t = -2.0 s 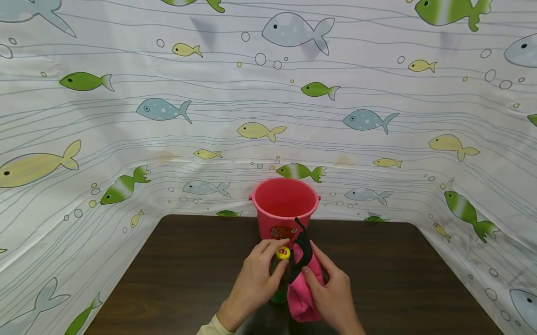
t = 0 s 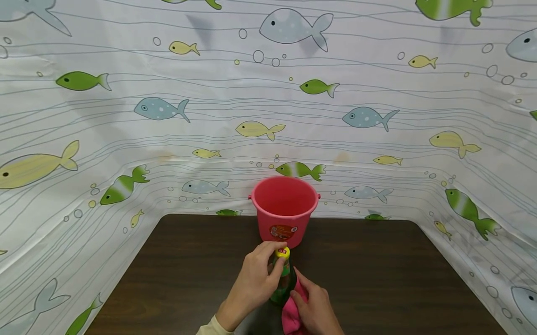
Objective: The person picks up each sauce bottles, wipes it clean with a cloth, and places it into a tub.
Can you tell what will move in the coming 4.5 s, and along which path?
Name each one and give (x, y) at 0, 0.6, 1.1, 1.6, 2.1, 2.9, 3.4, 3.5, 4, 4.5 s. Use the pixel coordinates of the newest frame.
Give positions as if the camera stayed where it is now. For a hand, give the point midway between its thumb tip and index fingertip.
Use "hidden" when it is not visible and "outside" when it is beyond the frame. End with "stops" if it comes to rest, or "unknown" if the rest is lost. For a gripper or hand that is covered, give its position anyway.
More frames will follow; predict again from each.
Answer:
pink cloth with black trim: (293, 306) (292, 299) (294, 288) (303, 283) (303, 284) (293, 287) (293, 298) (293, 301) (293, 307) (295, 298)
right hand: (284, 281) (287, 274) (289, 261) (300, 256) (298, 257) (285, 263) (286, 274) (286, 277) (285, 282) (288, 274)

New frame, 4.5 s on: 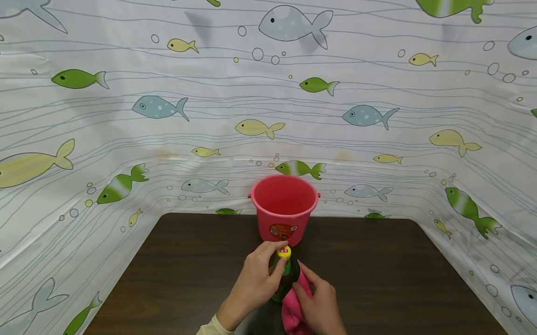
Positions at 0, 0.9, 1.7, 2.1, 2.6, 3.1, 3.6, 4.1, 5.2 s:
pink cloth with black trim: (294, 298) (300, 282) (298, 283) (293, 285) (293, 295) (293, 306) (292, 306) (292, 305) (297, 281)
right hand: (288, 274) (296, 256) (291, 256) (286, 258) (285, 271) (285, 279) (285, 280) (285, 279) (292, 254)

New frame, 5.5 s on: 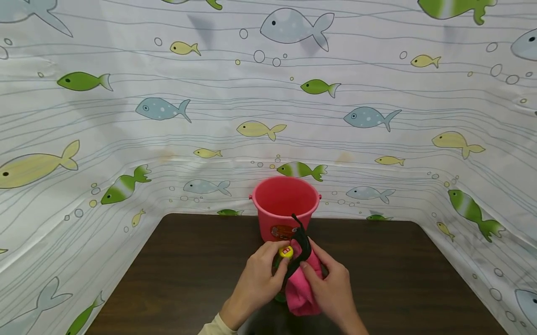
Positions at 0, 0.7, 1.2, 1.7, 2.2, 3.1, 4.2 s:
pink cloth with black trim: (301, 277) (301, 279) (293, 284) (292, 292) (293, 305) (294, 304) (298, 286)
right hand: (298, 252) (295, 254) (285, 260) (285, 269) (286, 280) (286, 279) (293, 260)

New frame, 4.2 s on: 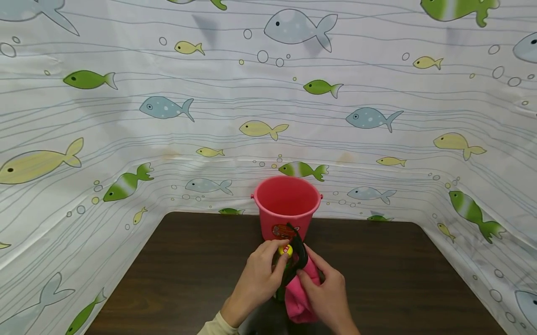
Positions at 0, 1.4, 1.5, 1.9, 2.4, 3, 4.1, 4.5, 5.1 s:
pink cloth with black trim: (300, 285) (295, 286) (295, 288) (294, 302) (295, 304) (295, 292) (296, 279) stops
right hand: (294, 258) (286, 263) (286, 265) (285, 277) (285, 279) (289, 267) (291, 255) (295, 255) (287, 254)

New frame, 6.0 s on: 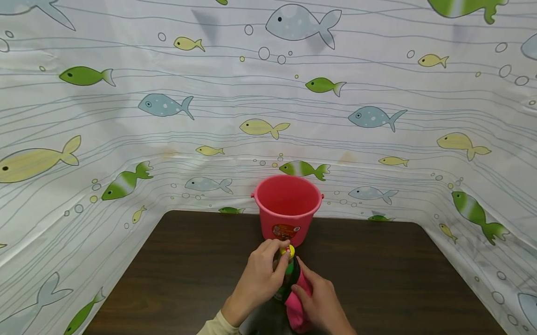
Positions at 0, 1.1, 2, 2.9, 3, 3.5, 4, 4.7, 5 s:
pink cloth with black trim: (296, 297) (297, 302) (300, 281) (353, 288) (365, 290) (397, 295) (388, 299) (390, 304) (391, 304)
right hand: (286, 273) (286, 278) (293, 256) (347, 266) (356, 267) (388, 286) (379, 290) (369, 294) (369, 293)

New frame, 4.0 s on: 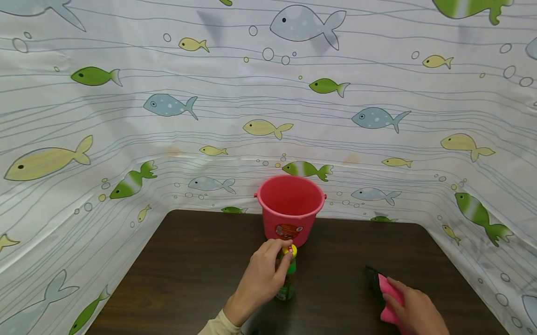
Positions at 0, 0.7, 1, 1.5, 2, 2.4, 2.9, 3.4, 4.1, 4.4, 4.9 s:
left hand: (287, 253) (287, 253) (288, 254) (293, 256) (283, 258) (274, 255) (265, 253) unknown
right hand: (381, 291) (372, 294) (371, 294) (357, 270) (313, 254) (283, 256) (286, 252) (289, 243) (289, 236) (286, 231) (282, 230)

